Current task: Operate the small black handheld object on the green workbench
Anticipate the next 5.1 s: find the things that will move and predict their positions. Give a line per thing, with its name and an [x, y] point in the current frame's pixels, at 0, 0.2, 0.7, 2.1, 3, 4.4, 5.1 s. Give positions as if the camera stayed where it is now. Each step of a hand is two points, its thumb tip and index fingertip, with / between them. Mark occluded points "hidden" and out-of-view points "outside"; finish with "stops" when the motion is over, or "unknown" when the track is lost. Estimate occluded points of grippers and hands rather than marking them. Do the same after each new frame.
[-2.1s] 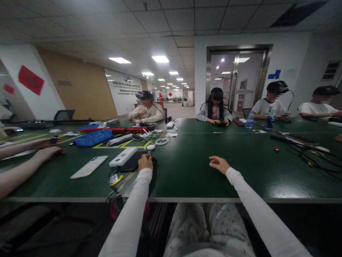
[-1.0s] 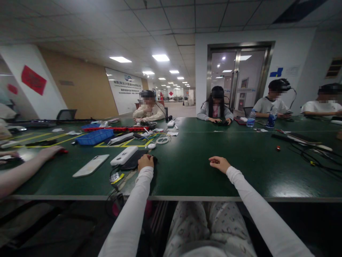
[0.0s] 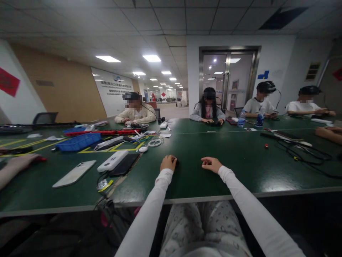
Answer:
left hand: [176, 159]/[175, 160] [193, 160]/[192, 159] [198, 162]/[199, 161] [170, 158]/[169, 156] [146, 161]/[146, 161] [148, 162]/[147, 162] [151, 162]/[150, 161]

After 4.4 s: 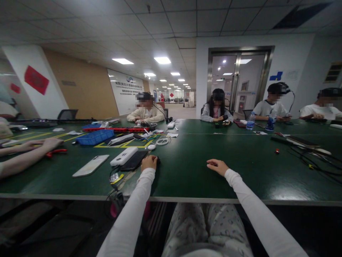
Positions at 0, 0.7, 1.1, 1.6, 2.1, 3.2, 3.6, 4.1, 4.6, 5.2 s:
left hand: [156, 158]/[155, 158] [159, 158]/[158, 158] [159, 158]/[159, 158] [172, 159]/[173, 158] [205, 162]/[207, 161] [194, 158]/[195, 156] [155, 157]/[155, 156] [150, 159]/[150, 158] stops

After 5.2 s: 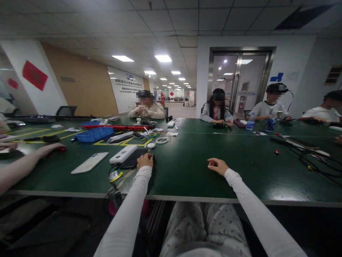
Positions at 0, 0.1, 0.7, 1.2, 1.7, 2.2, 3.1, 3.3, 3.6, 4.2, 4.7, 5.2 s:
left hand: [152, 157]/[151, 156] [152, 157]/[151, 156] [152, 157]/[154, 156] [154, 157]/[156, 157] [156, 159]/[158, 157] [157, 159]/[160, 157] [171, 159]/[175, 158] [189, 160]/[192, 158] [207, 161]/[209, 159] [200, 155]/[201, 152] [195, 158]/[197, 156] [157, 156]/[157, 154]

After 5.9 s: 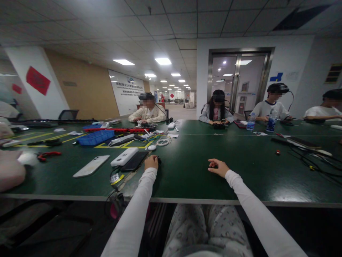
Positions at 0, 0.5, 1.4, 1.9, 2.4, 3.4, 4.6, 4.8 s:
left hand: [156, 157]/[157, 157] [156, 158]/[157, 157] [157, 158]/[158, 158] [158, 158]/[158, 158] [159, 157]/[158, 157] [162, 159]/[162, 157] [208, 163]/[208, 161] [204, 159]/[205, 157]

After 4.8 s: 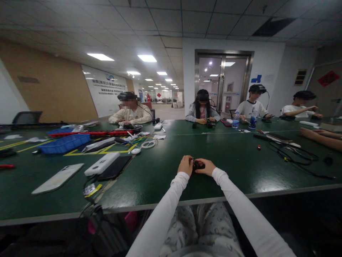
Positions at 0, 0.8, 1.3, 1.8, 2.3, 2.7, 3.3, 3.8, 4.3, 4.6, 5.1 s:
left hand: [191, 161]/[193, 159] [175, 162]/[176, 160] [142, 162]/[140, 161] [140, 163]/[140, 163] [141, 164]/[141, 164] [142, 163]/[142, 163] [144, 162]/[142, 163] [146, 164]/[144, 164] [186, 165]/[186, 163] [195, 166]/[195, 164] [188, 158]/[187, 155]

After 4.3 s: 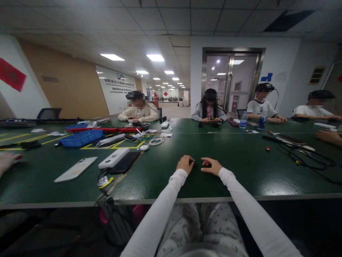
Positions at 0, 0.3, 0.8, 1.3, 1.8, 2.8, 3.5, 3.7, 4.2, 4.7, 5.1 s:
left hand: [192, 163]/[192, 161] [201, 164]/[201, 162] [194, 156]/[194, 153] [197, 162]/[198, 159] [155, 159]/[154, 157] [146, 159]/[146, 159] [148, 159]/[147, 159] [149, 159]/[147, 160] [151, 160]/[148, 160] [186, 162]/[184, 160] [201, 166]/[200, 163]

